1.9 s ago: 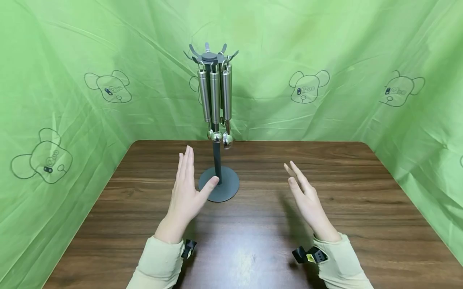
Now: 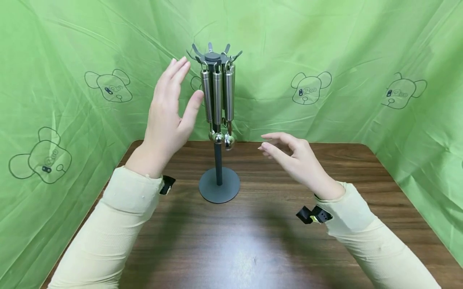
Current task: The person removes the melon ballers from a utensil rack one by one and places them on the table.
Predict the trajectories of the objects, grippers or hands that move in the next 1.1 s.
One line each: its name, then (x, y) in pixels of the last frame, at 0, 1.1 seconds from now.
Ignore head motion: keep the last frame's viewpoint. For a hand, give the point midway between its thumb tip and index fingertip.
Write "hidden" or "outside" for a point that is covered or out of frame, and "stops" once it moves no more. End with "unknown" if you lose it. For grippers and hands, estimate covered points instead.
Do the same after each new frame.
left hand: (192, 77) (201, 41)
right hand: (262, 143) (242, 122)

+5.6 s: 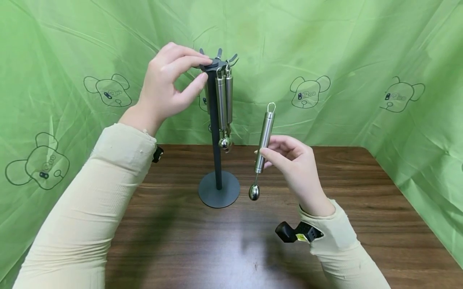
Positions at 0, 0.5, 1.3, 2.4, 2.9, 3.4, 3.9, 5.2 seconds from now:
small oval steel melon baller: (263, 152) (271, 168) (271, 182) (262, 196) (259, 202) (259, 206) stops
right hand: (261, 147) (265, 165) (267, 178) (260, 191) (256, 197) (257, 201) stops

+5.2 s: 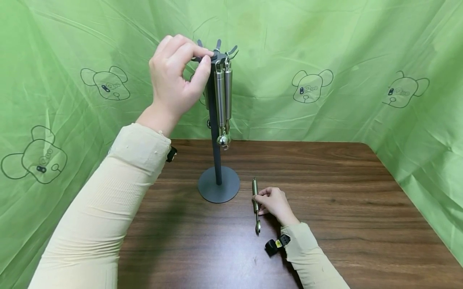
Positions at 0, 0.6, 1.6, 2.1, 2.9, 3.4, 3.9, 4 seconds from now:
medium round steel melon baller: (221, 104) (221, 104) (221, 104) (221, 104) (221, 104) (221, 104) (210, 105) (210, 106)
right hand: (255, 199) (255, 199) (261, 188) (257, 164) (231, 123) (216, 112) (209, 109) (209, 110)

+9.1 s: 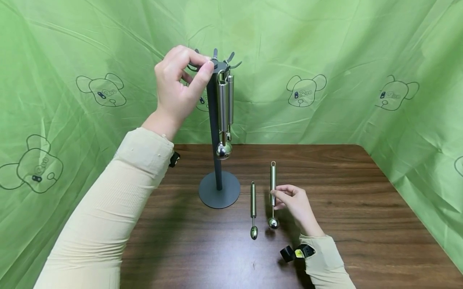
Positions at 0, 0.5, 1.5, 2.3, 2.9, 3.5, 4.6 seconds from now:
medium round steel melon baller: (273, 195) (273, 200) (270, 207) (269, 209) stops
right hand: (273, 193) (273, 197) (270, 204) (270, 207) (269, 205) (273, 198) (257, 163)

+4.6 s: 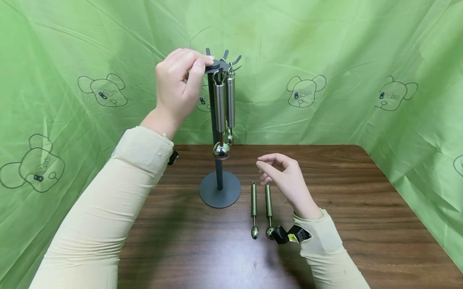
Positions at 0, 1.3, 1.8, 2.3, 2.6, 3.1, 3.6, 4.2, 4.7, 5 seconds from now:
large round steel melon baller: (221, 115) (221, 115) (221, 115) (220, 117) (221, 121) (223, 120) (230, 126) (254, 142) (270, 158) (276, 169)
left hand: (205, 60) (207, 60) (207, 60) (207, 60) (207, 60) (206, 60) (216, 63) stops
right hand: (258, 162) (230, 118) (222, 117) (218, 116) (219, 120) (221, 119) (227, 124) (253, 141) (268, 156) (275, 166)

